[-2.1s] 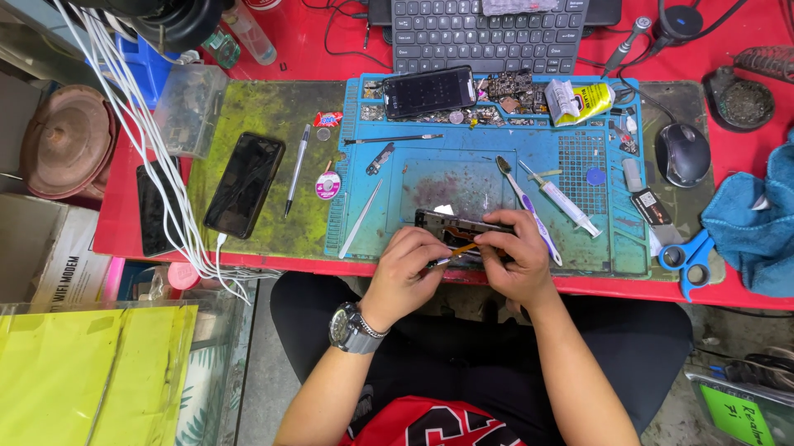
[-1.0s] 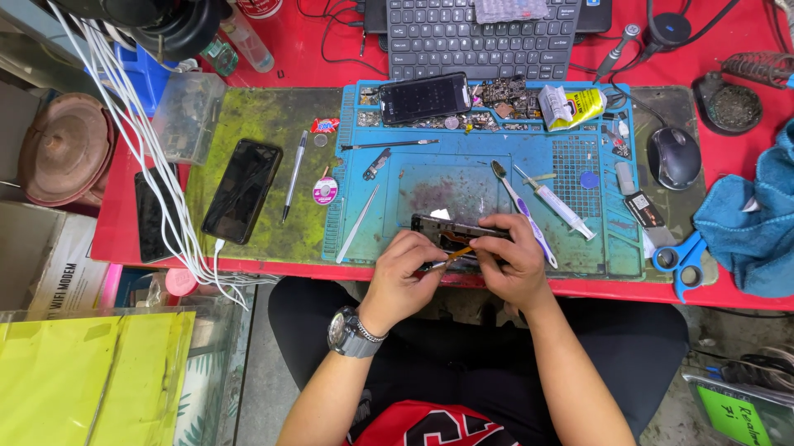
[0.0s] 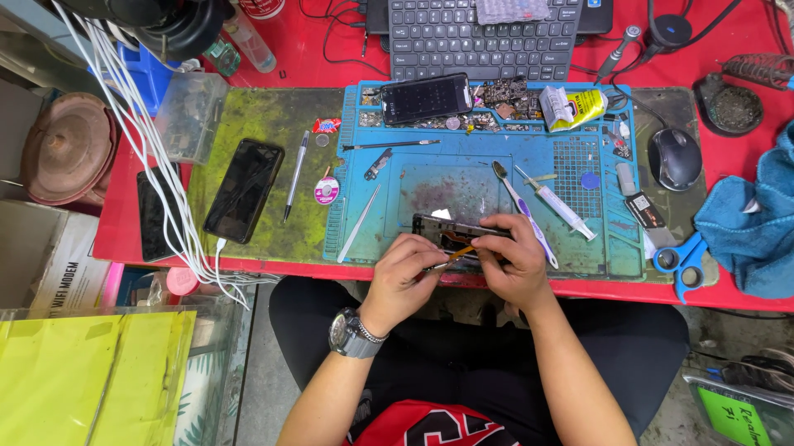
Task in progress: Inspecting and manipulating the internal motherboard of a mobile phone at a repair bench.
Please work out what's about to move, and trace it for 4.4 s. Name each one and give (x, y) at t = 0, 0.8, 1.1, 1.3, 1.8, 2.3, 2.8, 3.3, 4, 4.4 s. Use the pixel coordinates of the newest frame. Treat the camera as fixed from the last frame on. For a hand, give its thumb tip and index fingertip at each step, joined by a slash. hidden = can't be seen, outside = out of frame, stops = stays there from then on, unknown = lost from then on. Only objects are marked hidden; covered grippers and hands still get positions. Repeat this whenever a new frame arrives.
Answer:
left hand: (445, 258)/(448, 258) (447, 260)/(450, 262) (445, 256)/(447, 255) (450, 259)/(452, 256) (443, 260)/(444, 259) (428, 266)/(437, 249) (436, 267)/(440, 265) (439, 268)/(443, 251) stops
right hand: (477, 239)/(473, 244) (476, 239)/(473, 243) (476, 239)/(473, 243) (478, 239)/(474, 244) (478, 239)/(474, 242) (475, 238)/(472, 242) (469, 246)/(471, 244) stops

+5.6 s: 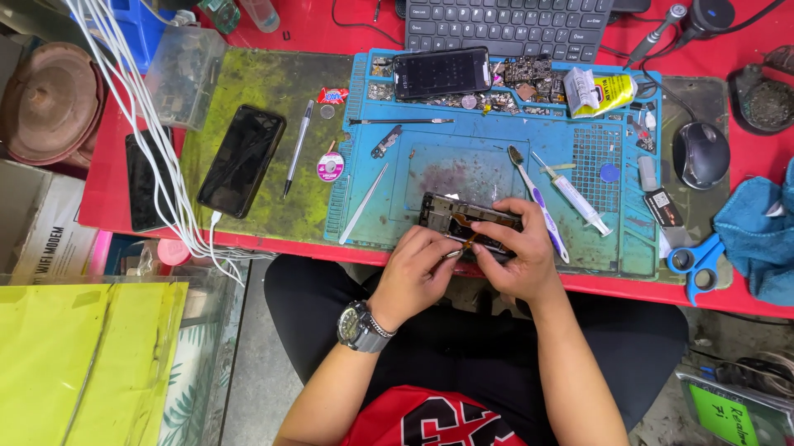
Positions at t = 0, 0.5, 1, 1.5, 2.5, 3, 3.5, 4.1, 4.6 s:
right hand: (476, 243)/(475, 227) (475, 243)/(474, 241) stops

